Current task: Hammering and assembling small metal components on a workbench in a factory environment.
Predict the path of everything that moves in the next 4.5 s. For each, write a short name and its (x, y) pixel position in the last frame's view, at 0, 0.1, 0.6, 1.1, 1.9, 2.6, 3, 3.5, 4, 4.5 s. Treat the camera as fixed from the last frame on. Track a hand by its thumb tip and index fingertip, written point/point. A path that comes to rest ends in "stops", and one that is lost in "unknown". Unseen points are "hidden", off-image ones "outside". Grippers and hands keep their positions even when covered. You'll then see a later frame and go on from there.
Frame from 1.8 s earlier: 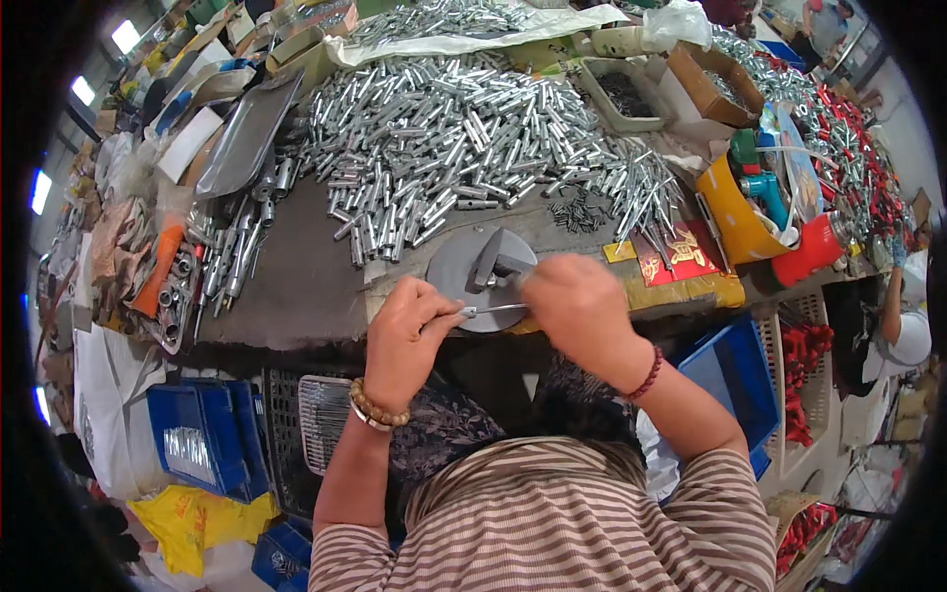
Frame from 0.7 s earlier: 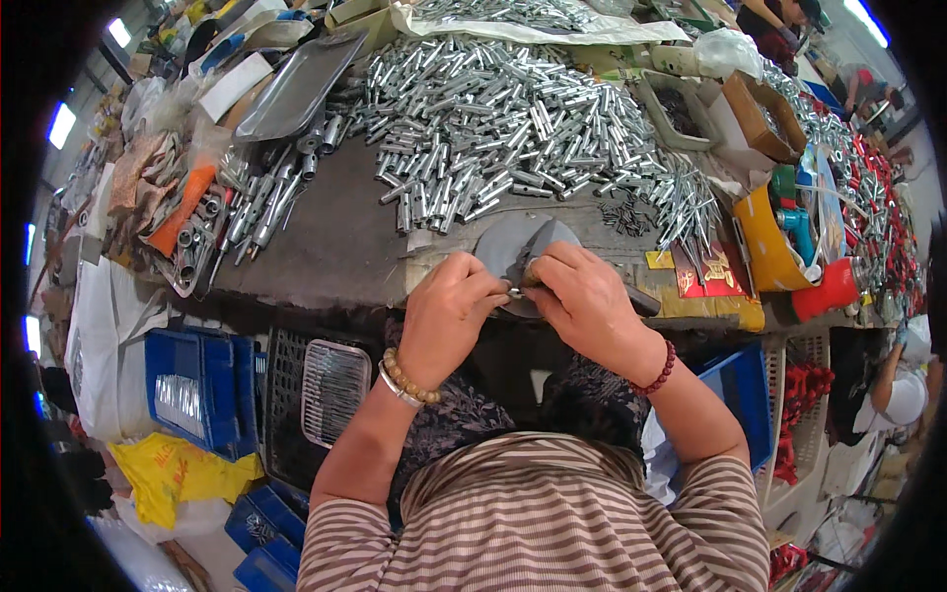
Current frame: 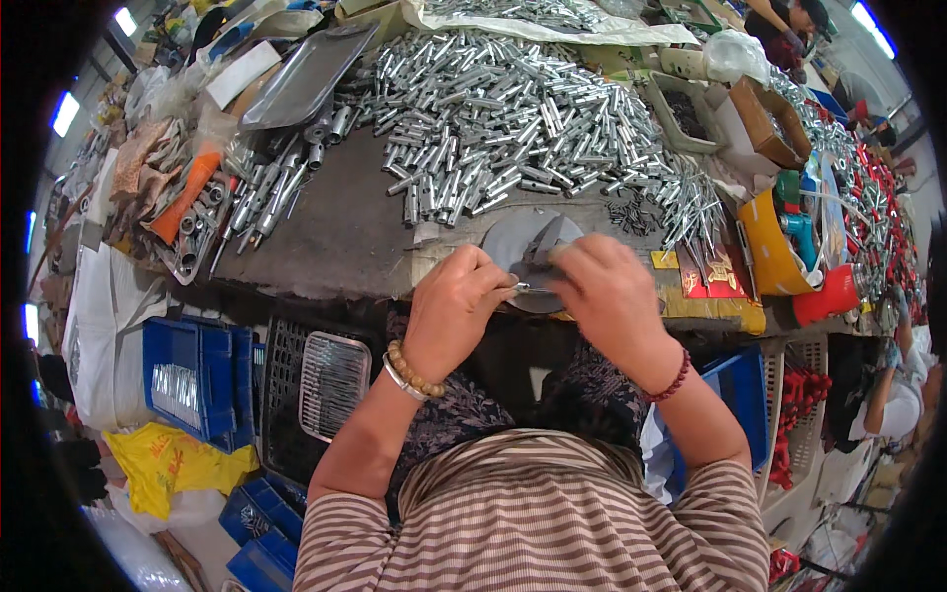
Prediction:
hammer with dark handle: (550, 250) (570, 260) (559, 287) (580, 266) (571, 253) stops
chrome socket: (516, 289) (517, 290) (509, 287) (513, 286) (514, 290) (490, 299) (370, 370) hidden hidden hidden
thin steel rod: hidden (558, 291) (557, 291) (556, 290) (547, 300) (514, 345) (394, 387) hidden hidden hidden
left hand: (503, 290)/(501, 284) (505, 292)/(502, 284) (504, 290)/(504, 279) (497, 290)/(503, 278) (501, 295)/(503, 280) (501, 326)/(470, 283) (368, 366)/(346, 357) (318, 397)/(318, 395) (293, 341)/(288, 337) (445, 220)/(428, 172)
right hand: (558, 287)/(559, 265) (590, 278)/(594, 253) (603, 316)/(582, 292) (609, 304)/(599, 287) (573, 322)/(579, 313) (524, 375)/(521, 363) (527, 379)/(517, 354) (516, 383)/(508, 367) (511, 391)/(504, 372) (525, 386)/(517, 369)

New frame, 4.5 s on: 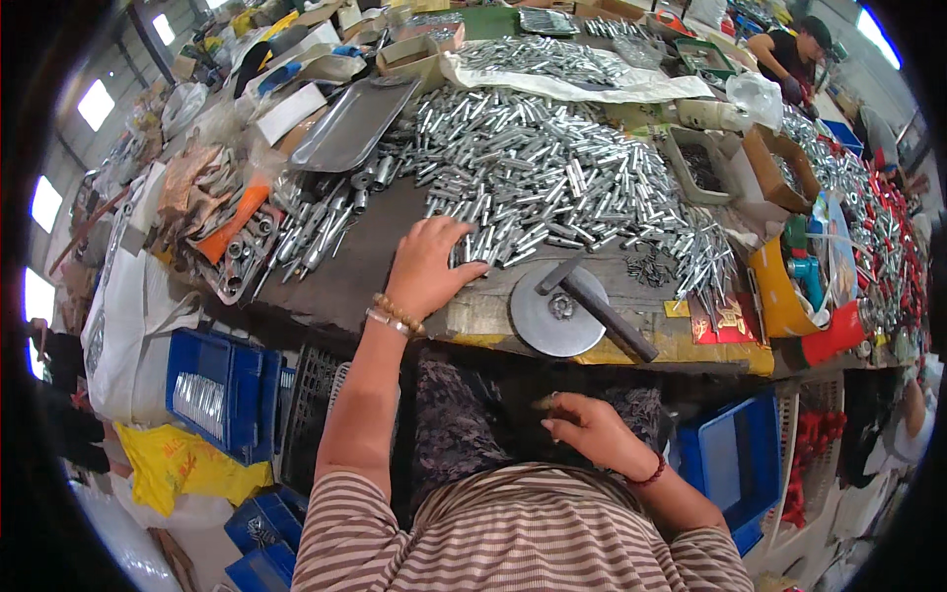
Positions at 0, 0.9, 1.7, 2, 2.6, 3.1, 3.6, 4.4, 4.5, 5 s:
chrome socket: hidden (457, 301) (571, 308) (572, 315) (584, 328) (548, 335) (545, 336) (546, 331) (531, 328) (569, 325)
thin steel rod: hidden hidden hidden hidden hidden (574, 339) (566, 340) (585, 337) (573, 333) (604, 334)
left hand: (482, 269)/(468, 224) (476, 324)/(457, 283) (585, 328)/(559, 296) (577, 326)/(564, 312) (576, 332)/(569, 327) (542, 342)/(542, 330) (532, 341)/(535, 328) (533, 334)/(538, 324) (522, 334)/(524, 323) (570, 333)/(561, 324)
right hand: (546, 423)/(540, 407) (700, 307)/(707, 294) (713, 296)/(715, 275) (701, 278)/(699, 267) (647, 330)/(647, 314) (589, 347)/(591, 340) (581, 346)/(582, 342) (668, 290)/(679, 280) (654, 281)/(663, 270) (677, 274)/(690, 258)

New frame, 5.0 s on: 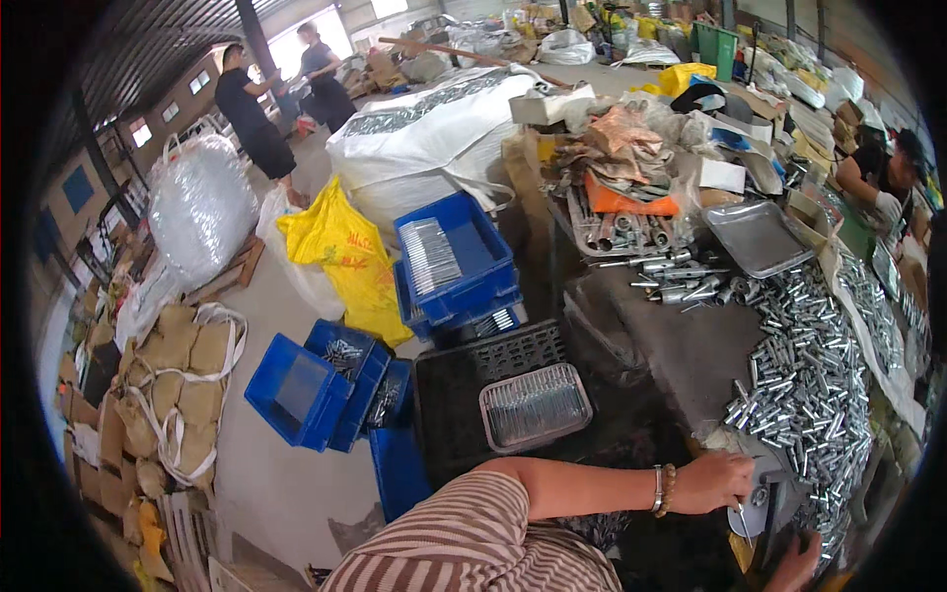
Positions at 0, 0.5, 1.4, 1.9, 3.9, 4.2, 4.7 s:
hammer with dark handle: (778, 509) (778, 509) (778, 509) (778, 509) (757, 528) (744, 527) (756, 519)
left hand: (733, 510)/(735, 500) (739, 510)/(739, 501) (736, 498)/(738, 496) (735, 497)/(736, 494) (727, 494)/(735, 489) stops
right hand: (795, 541)/(810, 539) (798, 530)/(819, 509) (755, 507)/(779, 487) (752, 502)/(778, 484) (742, 570)/(760, 555) (730, 567)/(747, 546) (738, 558)/(758, 534)

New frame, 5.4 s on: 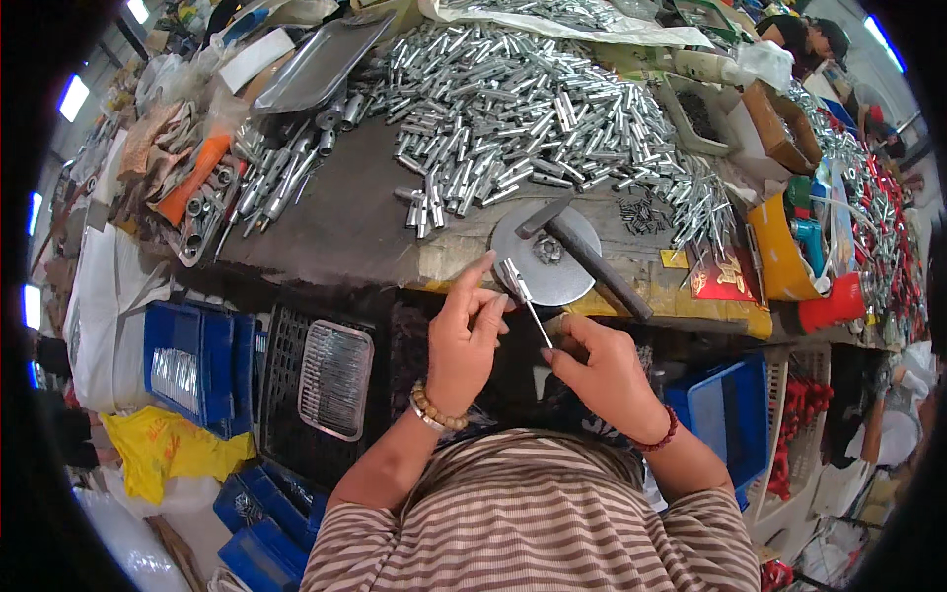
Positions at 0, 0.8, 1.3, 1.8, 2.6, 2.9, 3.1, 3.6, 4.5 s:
chrome socket: (513, 275) (339, 396) hidden hidden hidden hidden hidden hidden hidden
chrome socket: hidden hidden hidden hidden (477, 236) (506, 269) (507, 272) (512, 278) (511, 282)
thin steel rod: hidden hidden hidden hidden (694, 258) (695, 273) (698, 291) (553, 280) (548, 284)
left hand: (501, 302)/(488, 255) (352, 385)/(336, 382) (331, 389)/(317, 388) (358, 272)/(344, 253) (470, 236)/(469, 211) (505, 278)/(505, 257) (497, 277)/(497, 264) (502, 281)/(502, 270) (501, 285)/(504, 274)
right hand: (550, 356)/(557, 338) (526, 382)/(518, 351) (520, 381)/(513, 359) (505, 395)/(499, 370) (683, 292)/(693, 282) (702, 297)/(708, 287) (705, 313)/(708, 294) (585, 302)/(579, 284) (582, 301)/(578, 294)

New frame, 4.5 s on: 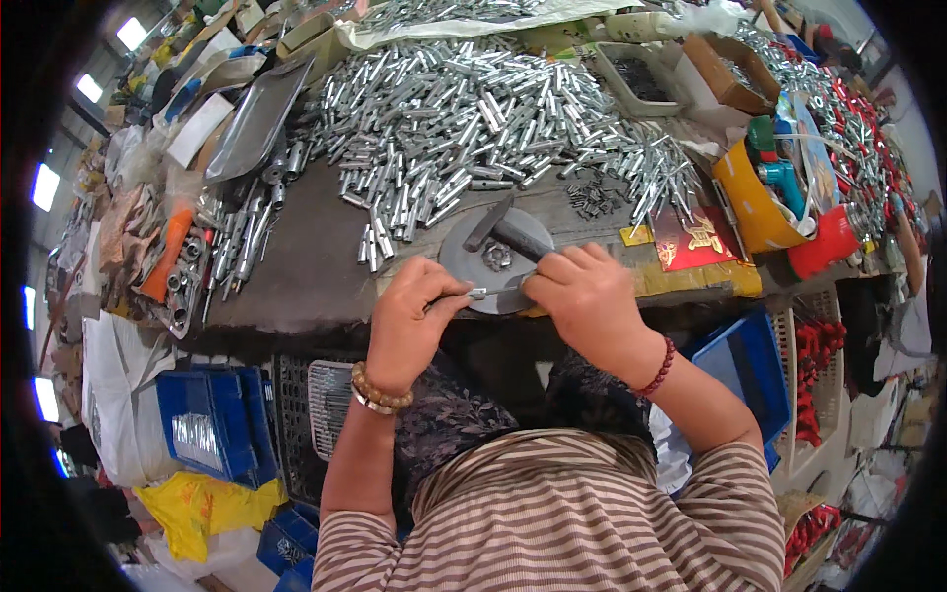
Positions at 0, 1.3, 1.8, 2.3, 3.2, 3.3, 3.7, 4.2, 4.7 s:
hammer with dark handle: (522, 243) (522, 243) (522, 243) (522, 243) (534, 258) (526, 252) (536, 255) stops
chrome socket: (471, 295) (475, 292) (476, 292) (478, 292) (477, 291) (477, 292) (468, 293) (464, 307) (350, 435)
thin steel rod: (506, 290) (523, 294) hidden hidden (522, 287) (523, 288) (509, 327) (490, 355) hidden
left hand: (462, 300)/(462, 289) (464, 301)/(464, 290) (465, 299)/(462, 291) (465, 300)/(462, 291) (466, 300)/(462, 289) (466, 301)/(464, 289) (459, 300)/(449, 266) (463, 331)/(434, 294) (357, 426)/(343, 423)
right hand: (545, 299)/(538, 294) (560, 242)/(565, 229) (499, 288)/(498, 277) (515, 289)/(511, 269) (573, 293)/(560, 267) (566, 282)/(553, 260) (534, 347)/(540, 329) (500, 384)/(501, 369) (514, 379)/(501, 353)

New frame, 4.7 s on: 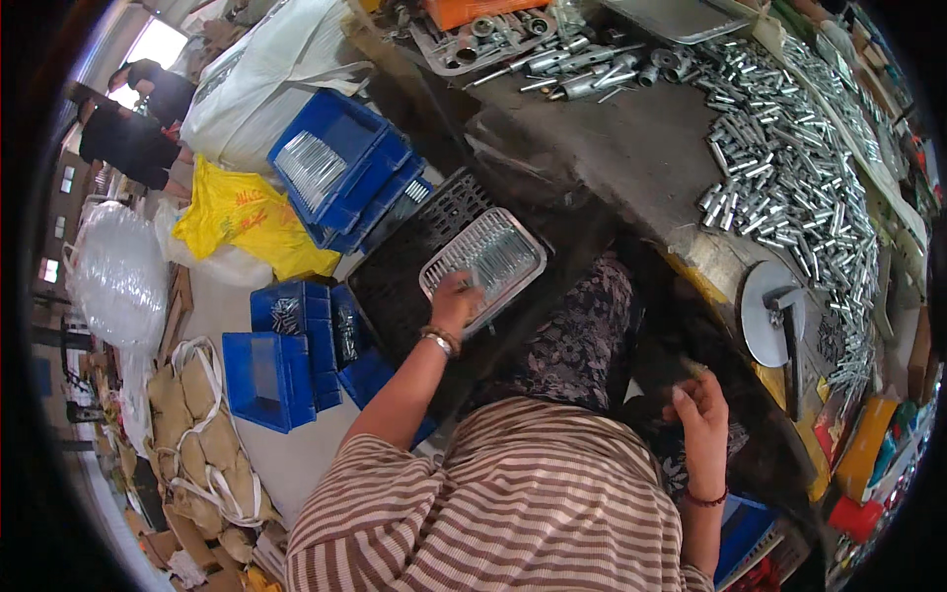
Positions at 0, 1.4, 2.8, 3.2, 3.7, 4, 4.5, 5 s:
chrome socket: hidden (700, 201) (739, 314) (738, 317) (732, 317) (735, 320) (738, 313) (741, 322)
left hand: (484, 289)/(470, 274) (698, 226)/(730, 178) (729, 310)/(739, 301) (728, 314)/(736, 306) (722, 313)/(732, 306) (723, 313)/(734, 307) stops
right hand: (676, 393)/(682, 365) (706, 399)/(715, 375) (762, 372)/(768, 361) (763, 368)/(768, 356) (811, 359)/(814, 357) (808, 347)/(814, 347) (764, 330)/(770, 305) (761, 334)/(780, 302)

